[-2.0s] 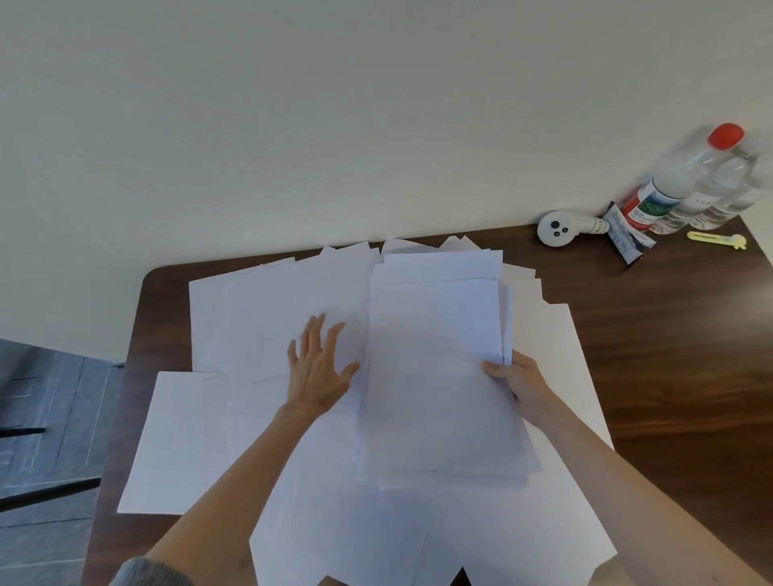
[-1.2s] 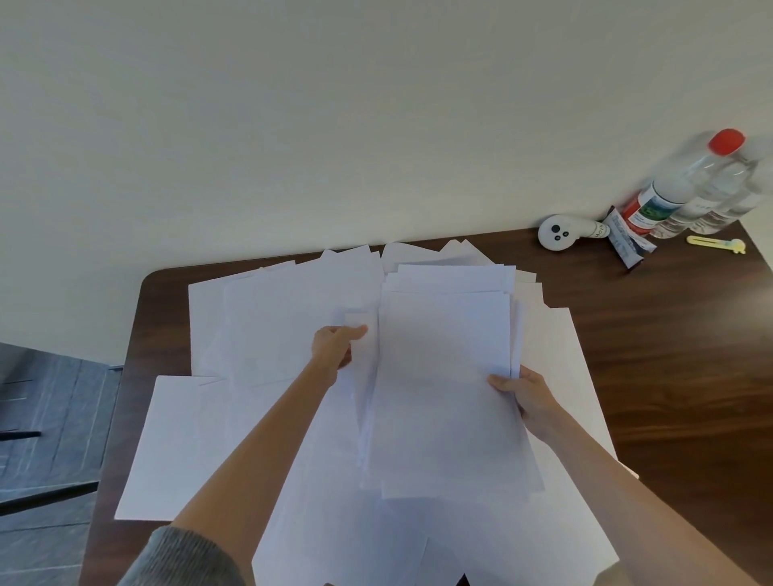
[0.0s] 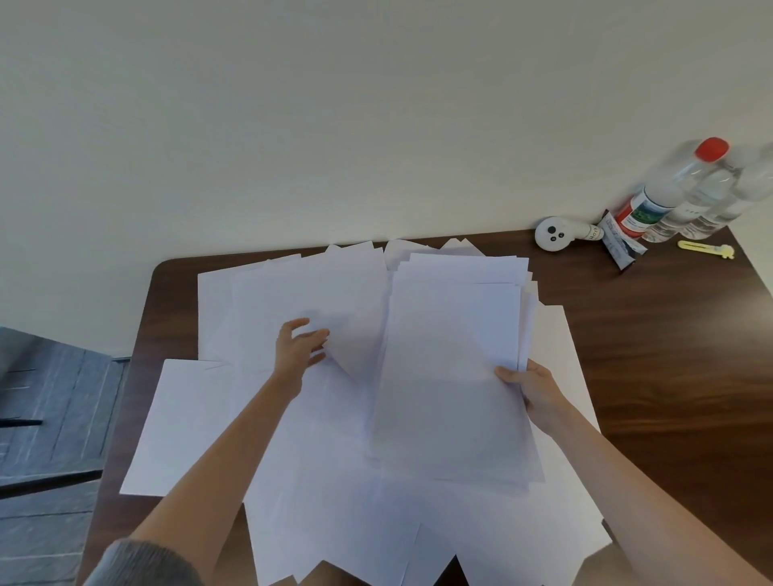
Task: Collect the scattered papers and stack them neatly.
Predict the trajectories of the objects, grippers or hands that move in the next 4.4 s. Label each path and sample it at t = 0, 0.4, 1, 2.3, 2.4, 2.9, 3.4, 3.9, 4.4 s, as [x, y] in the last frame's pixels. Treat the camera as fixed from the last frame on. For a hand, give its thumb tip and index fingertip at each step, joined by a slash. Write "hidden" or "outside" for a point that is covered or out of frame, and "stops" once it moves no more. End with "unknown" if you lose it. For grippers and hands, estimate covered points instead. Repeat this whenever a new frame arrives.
stack of white papers: [454, 366] [464, 363] [436, 358] [399, 326] [398, 325] [380, 326] [379, 363] [337, 368] [372, 363]
white paper sheet: [359, 338] [380, 341] hidden hidden hidden hidden hidden hidden hidden
white paper sheet: hidden hidden [469, 492] [494, 419] [495, 419] [489, 406] [496, 378] [421, 351] [402, 369]
left hand: [326, 334]/[310, 325] [360, 372]/[357, 376] [368, 351]/[374, 367] [356, 356]/[359, 348] [354, 354]/[358, 346] [341, 359]/[344, 351] [346, 387]/[348, 382] [330, 361]/[354, 379] [344, 377]/[349, 382]
right hand: [494, 372]/[492, 360] [504, 372]/[505, 358] [478, 363]/[478, 348] [522, 373]/[544, 365] [515, 369]/[531, 362] [512, 379]/[511, 385] [488, 280]/[484, 290] [463, 278]/[477, 295] [439, 329]/[446, 329]

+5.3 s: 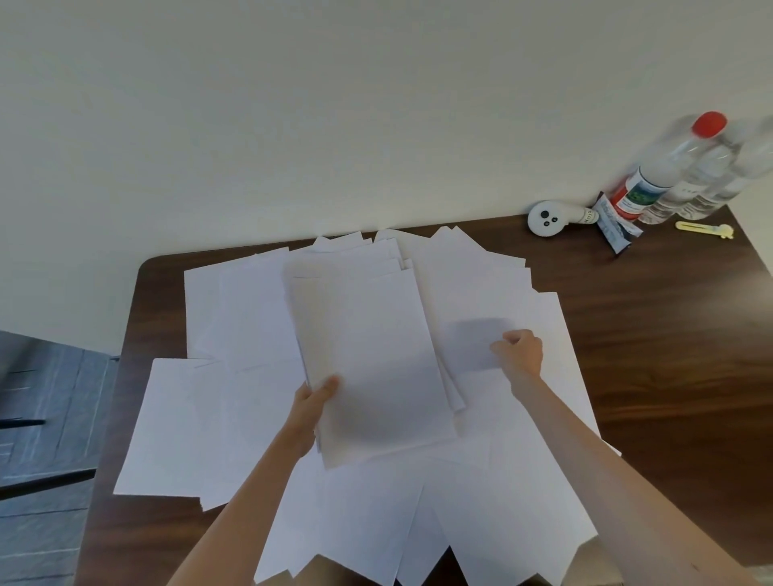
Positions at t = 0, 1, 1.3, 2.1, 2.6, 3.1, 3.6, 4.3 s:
stack of white papers: [368, 356] [410, 366] [423, 362] [521, 368] [552, 390] [634, 372] [647, 345] [683, 391]
white paper sheet: [469, 332] [492, 346] [491, 342] [545, 338] [536, 330] [538, 321] hidden hidden
left hand: [338, 381]/[341, 376] [351, 378]/[351, 369] [354, 376]/[353, 367] [412, 388]/[404, 380] [440, 408]/[427, 402] [452, 378]/[452, 400] [412, 382]/[417, 410] [391, 377]/[398, 381]
right hand: [495, 350]/[499, 342] [524, 353]/[535, 364] [521, 362]/[520, 367] [558, 389]/[552, 376] [559, 340]/[563, 360] [520, 328]/[519, 331] [530, 343]/[515, 331] [557, 365]/[540, 354]

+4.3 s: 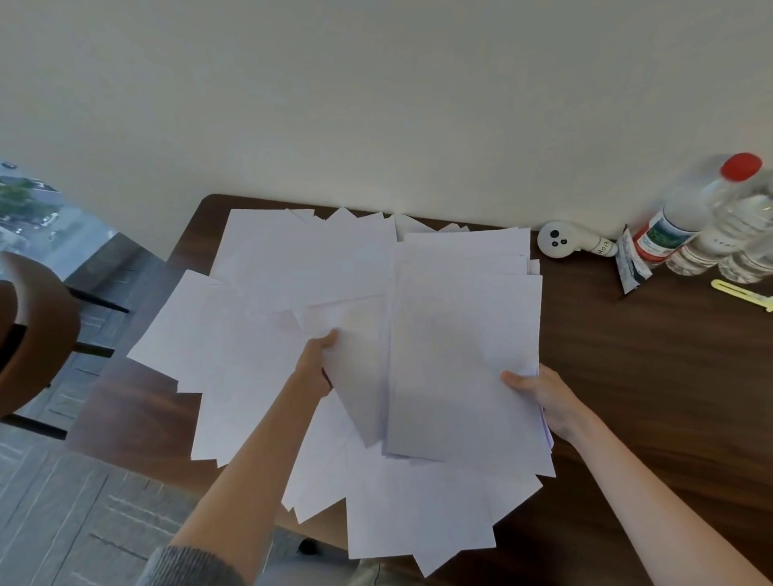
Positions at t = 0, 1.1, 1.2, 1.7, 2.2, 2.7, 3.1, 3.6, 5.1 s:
stack of white papers: [465, 356] [435, 386] [438, 385] [477, 405] [466, 393] [472, 405] [472, 405] [472, 405] [461, 368]
white paper sheet: [356, 356] [343, 277] [338, 275] [387, 298] [428, 337] [429, 338] [423, 352] [442, 339] [457, 374]
left hand: [344, 336]/[351, 342] [298, 217]/[306, 235] [290, 200]/[294, 227] [334, 224]/[344, 239] [379, 314]/[384, 323] [382, 310]/[392, 318] [390, 307]/[401, 315] [389, 283]/[399, 296] [411, 327]/[405, 324]
right hand: [500, 376]/[493, 363] [483, 387]/[483, 375] [484, 387]/[482, 377] [531, 348]/[489, 359] [505, 349]/[487, 355] [489, 344]/[525, 321] [484, 321]/[484, 337] [485, 335]/[482, 330] [507, 361]/[506, 348]

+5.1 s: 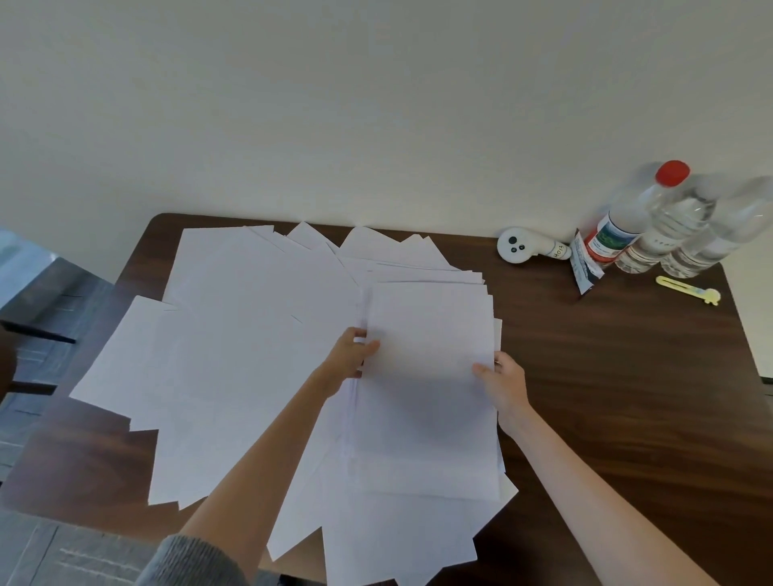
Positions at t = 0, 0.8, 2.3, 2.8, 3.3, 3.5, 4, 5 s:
stack of white papers: [428, 387] [428, 392] [443, 378] [355, 377] [329, 422] [331, 424] [344, 419] [421, 412]
white paper sheet: hidden hidden hidden [404, 533] [437, 497] [438, 484] [451, 424] hidden
left hand: [379, 343]/[373, 339] [379, 382]/[345, 370] [394, 370]/[397, 366] [312, 377]/[316, 377] [292, 421]/[297, 417] [295, 424]/[298, 419] [309, 411]/[315, 406] [350, 385]/[345, 390]
right hand: [476, 369]/[474, 356] [480, 362]/[508, 362] [486, 366]/[484, 362] [470, 384]/[486, 358] [426, 398]/[436, 397] [426, 405]/[442, 410] [444, 357]/[443, 357] [452, 398]/[448, 385]

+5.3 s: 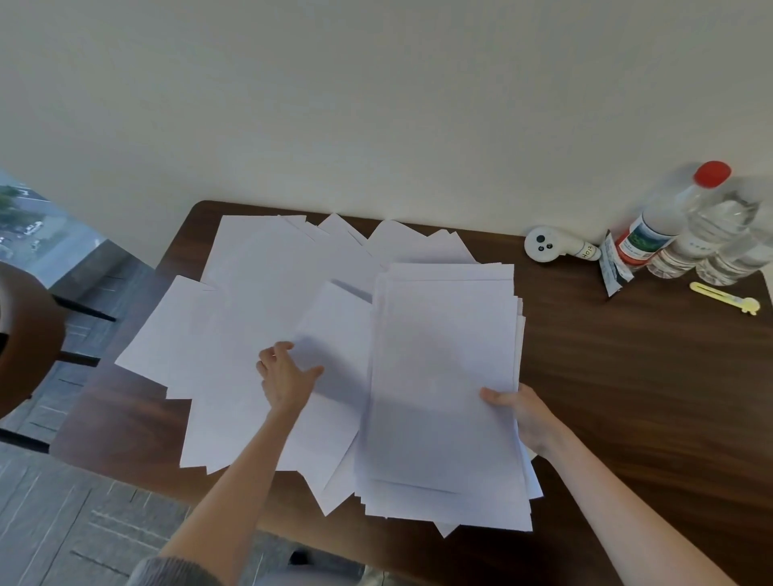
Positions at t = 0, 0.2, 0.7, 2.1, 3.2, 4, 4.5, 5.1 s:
stack of white papers: [443, 393] [448, 392] [448, 399] [450, 399] [440, 392] [425, 397] [420, 376] [405, 356]
white paper sheet: [329, 381] [327, 379] [333, 384] [449, 399] hidden hidden hidden hidden
white paper sheet: hidden hidden hidden [335, 401] [342, 370] [353, 278] [416, 381] hidden
left hand: [322, 371]/[292, 350] [322, 361]/[288, 329] [314, 357]/[299, 347] [394, 357]/[395, 365] [332, 338]/[335, 302] [311, 270]/[328, 283] [371, 350]/[374, 358] [368, 354]/[378, 355]
right hand: [477, 394]/[472, 382] [482, 392]/[476, 382] [481, 396]/[479, 385] [486, 400]/[486, 382] [474, 397]/[479, 381] [455, 391]/[455, 373] [463, 355]/[471, 361] [444, 370]/[446, 360]

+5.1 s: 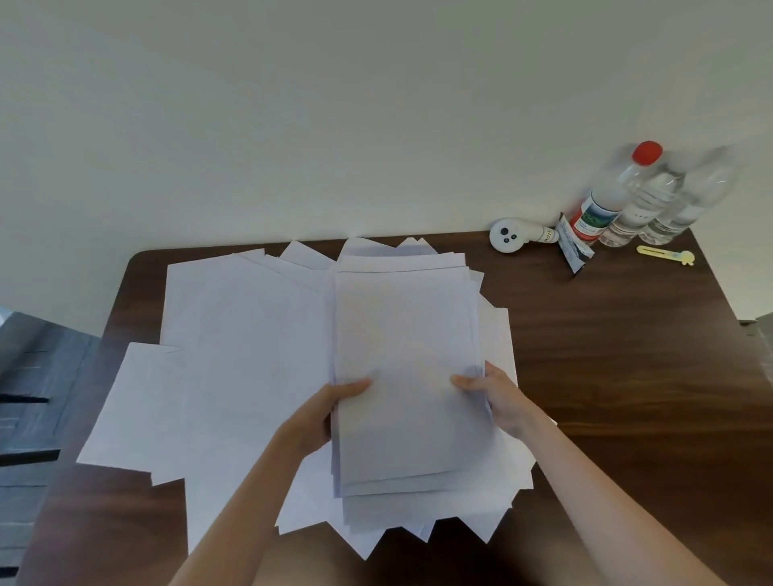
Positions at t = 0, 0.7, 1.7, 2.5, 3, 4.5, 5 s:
stack of white papers: [408, 377] [338, 396] [350, 403] [358, 404] [347, 392] [300, 388] [304, 381]
white paper sheet: hidden [471, 443] [475, 443] [484, 439] [465, 408] hidden hidden
white paper sheet: hidden hidden hidden hidden hidden [404, 429] [409, 397]
left hand: [374, 386]/[381, 383] [289, 410]/[292, 394] [305, 412]/[305, 396] [311, 420]/[310, 402] [298, 398]/[300, 382] [253, 393]/[259, 379] [258, 384]/[264, 370]
right hand: [450, 381]/[447, 369] [467, 395]/[496, 373] [464, 404]/[490, 381] [481, 380]/[503, 388] [494, 373]/[494, 379] [394, 427]/[432, 409] [448, 409]/[447, 427]

